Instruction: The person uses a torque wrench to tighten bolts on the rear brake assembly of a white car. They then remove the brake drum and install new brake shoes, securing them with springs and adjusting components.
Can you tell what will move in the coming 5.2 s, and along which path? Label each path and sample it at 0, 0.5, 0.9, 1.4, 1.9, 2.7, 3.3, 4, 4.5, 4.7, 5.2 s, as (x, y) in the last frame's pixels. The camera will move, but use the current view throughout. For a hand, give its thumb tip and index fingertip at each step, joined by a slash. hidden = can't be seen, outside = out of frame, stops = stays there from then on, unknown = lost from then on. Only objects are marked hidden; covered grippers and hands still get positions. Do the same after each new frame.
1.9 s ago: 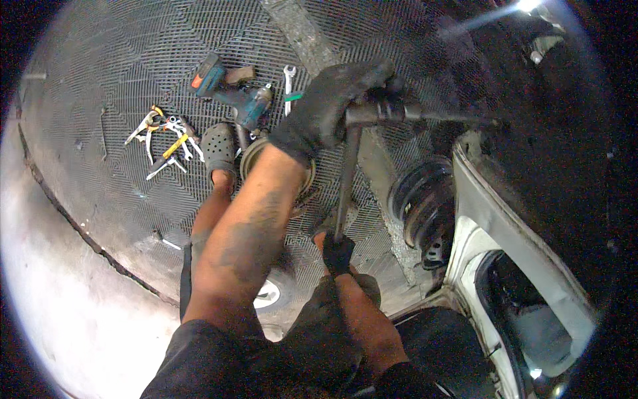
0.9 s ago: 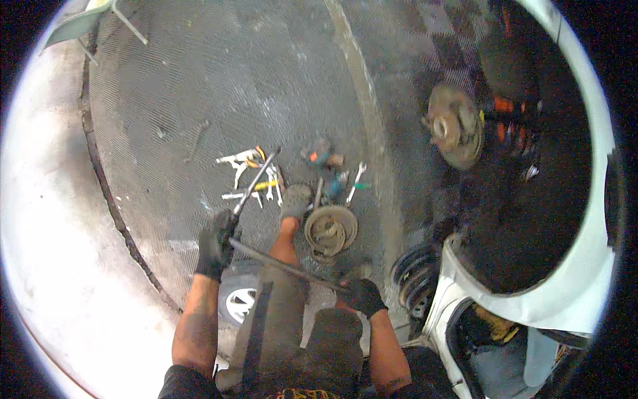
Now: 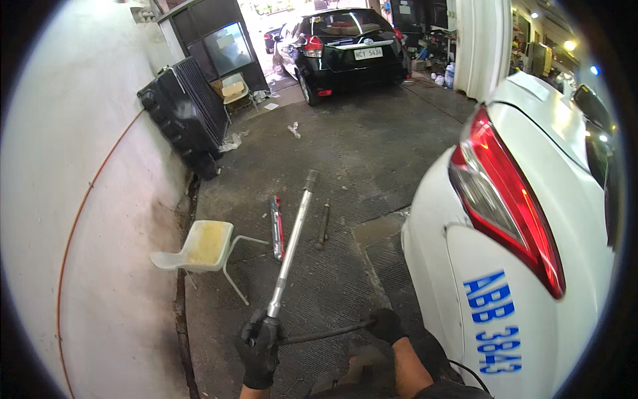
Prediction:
sliding T-handle socket wrench with long extension: (276, 304) (243, 199) (312, 124) (378, 96) (439, 88) (505, 100) (552, 130) (586, 194) (583, 220) (586, 218) (592, 201)
left hand: (265, 320)/(269, 313) (239, 177)/(239, 181) (312, 98)/(311, 100) (379, 70)/(380, 71) (438, 65)/(441, 67) (508, 85)/(508, 88) (557, 120)/(557, 123) (592, 183)/(592, 187) (591, 213)/(589, 216) (592, 208)/(590, 214) (593, 191)/(592, 202)
right hand: (362, 325)/(370, 321) (318, 229)/(323, 227) (352, 170)/(356, 169) (399, 134)/(402, 137) (442, 123)/(443, 127) (499, 131)/(500, 135) (535, 154)/(535, 157) (562, 183)/(560, 184) (571, 193)/(569, 193) (581, 203)/(580, 210) (595, 198)/(590, 202)

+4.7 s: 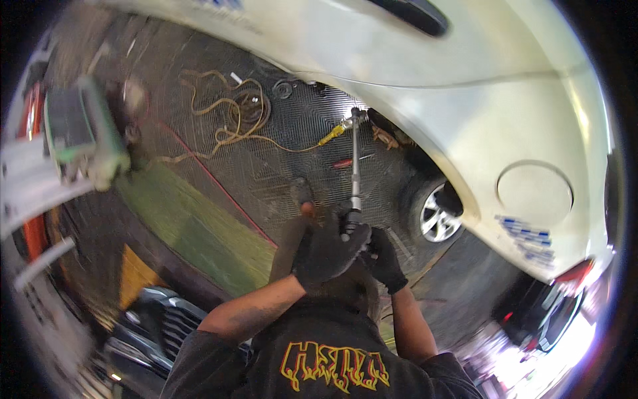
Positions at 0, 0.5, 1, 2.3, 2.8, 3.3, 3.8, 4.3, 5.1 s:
sliding T-handle socket wrench with long extension: (356, 204) (365, 255) (308, 237) (302, 101) (302, 105) (294, 107) (295, 107) (301, 117) (310, 124)
left hand: (364, 229)/(353, 212) (352, 298)/(360, 255) (297, 268)/(315, 243) (269, 139)/(278, 129) (272, 138)/(277, 132) (267, 129)/(272, 128) (254, 129)/(255, 126) (222, 125)/(216, 121) (229, 117)/(241, 110)
right hand: (357, 253)/(365, 230) (327, 285)/(359, 254) (286, 252)/(314, 239) (316, 117)/(320, 115) (316, 121)/(323, 117) (305, 118)/(312, 114) (315, 119)/(314, 115) (317, 121)/(311, 118) (311, 122)/(307, 117)

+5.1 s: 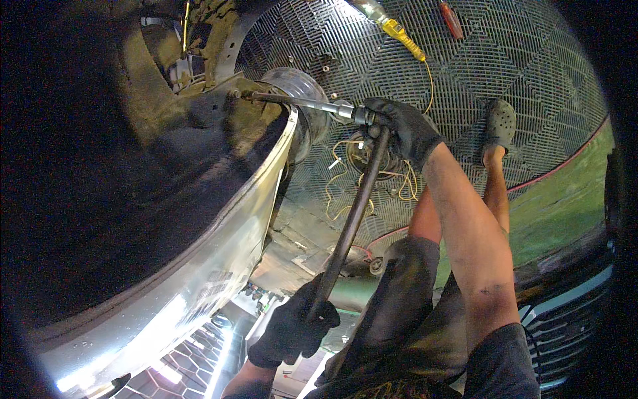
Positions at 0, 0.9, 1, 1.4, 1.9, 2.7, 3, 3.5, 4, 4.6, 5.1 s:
sliding T-handle socket wrench with long extension: (371, 122) (363, 116) (364, 114) (354, 117) (351, 104) (366, 144) (361, 142) (345, 114) (342, 67) (353, 118) (349, 122)
left hand: (327, 311)/(327, 277) (343, 273)/(344, 265) (342, 276)/(342, 267) (356, 231)/(347, 218) (370, 199)/(361, 188) (318, 264)/(315, 238) (320, 244)/(327, 221) (371, 184)/(362, 179) (389, 76)/(382, 71) (363, 185)/(351, 182) (302, 138)/(308, 136)
right hand: (373, 107)/(363, 113) (356, 100)/(354, 109) (357, 95)/(353, 104) (342, 112)/(341, 108) (353, 102)/(355, 92) (353, 123)/(344, 99) (349, 126)/(338, 96) (347, 106)/(339, 97) (350, 96)/(347, 86) (356, 97)/(368, 62) (354, 96)/(350, 91)

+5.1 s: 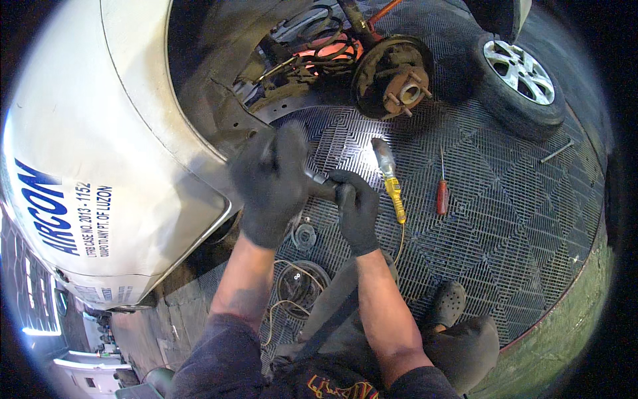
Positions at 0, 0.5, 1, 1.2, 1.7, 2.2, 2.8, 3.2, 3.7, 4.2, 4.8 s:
sliding T-handle socket wrench with long extension: (323, 186) (347, 200) (339, 189) (337, 189) (332, 191) (319, 198) (349, 198) (336, 190) (335, 194) (329, 186) (326, 178)
left hand: (295, 136)/(295, 147) (410, 95)/(392, 79) (303, 290)/(306, 282) (223, 278)/(226, 275) (299, 290)/(295, 283) (185, 156)/(206, 162) (431, 65)/(413, 50) (314, 260)/(315, 242) (299, 257)/(293, 272) (274, 266)/(280, 272) (306, 133)/(305, 135)
right hand: (337, 183)/(335, 182) (347, 170)/(339, 179) (347, 167)/(335, 178) (348, 166)/(335, 175) (345, 167)/(360, 164) (330, 190)/(327, 173) (348, 172)/(336, 176) (347, 162)/(337, 179) (353, 161)/(358, 160) (334, 182)/(336, 183) (350, 180)/(343, 180)

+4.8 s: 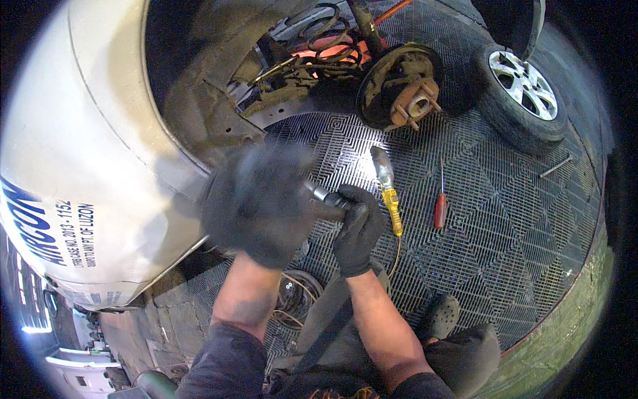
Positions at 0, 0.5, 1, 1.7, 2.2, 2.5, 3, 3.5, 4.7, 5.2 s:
sliding T-handle socket wrench with long extension: (329, 200) (338, 195) (345, 199) (341, 203) (343, 205) (346, 202) (340, 205) (333, 217) (323, 230) (320, 225)
left hand: (313, 154)/(310, 156) (315, 220)/(312, 203) (366, 235)/(364, 226) (351, 273)/(352, 264) (301, 315)/(301, 309) (299, 316)/(303, 312) (270, 348)/(257, 341) (201, 347)/(188, 328) (157, 379)/(159, 351) (63, 275)/(66, 284)
right hand: (353, 200)/(344, 198) (331, 200)/(338, 199) (332, 204)/(341, 198) (341, 198)/(340, 206) (349, 190)/(342, 193) (352, 191)/(342, 194) (358, 178)/(355, 192) (358, 186)/(347, 180) (318, 208)/(328, 199) (316, 202)/(319, 198)

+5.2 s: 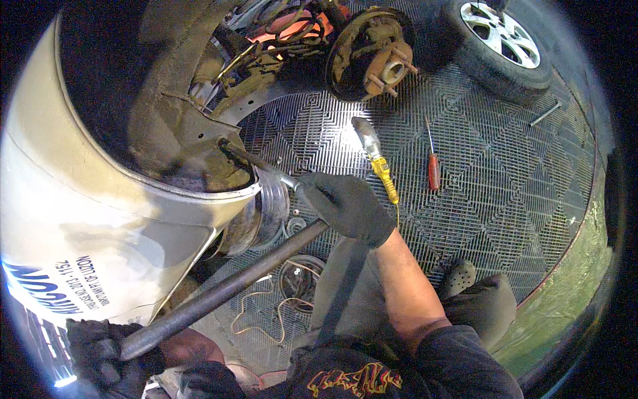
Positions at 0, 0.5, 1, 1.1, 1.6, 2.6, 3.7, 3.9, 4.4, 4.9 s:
sliding T-handle socket wrench with long extension: (311, 217) (323, 228) (345, 250) (346, 240) (339, 225) (339, 220) (470, 219) (467, 215) (485, 201) (485, 201)
right hand: (303, 194)/(306, 187) (310, 189)/(309, 179) (310, 210)/(308, 184) (308, 210)/(306, 184) (307, 209)/(311, 181) (304, 202)/(307, 177) (479, 216)/(472, 206) (471, 207)/(461, 206) (517, 328)/(503, 322) unknown

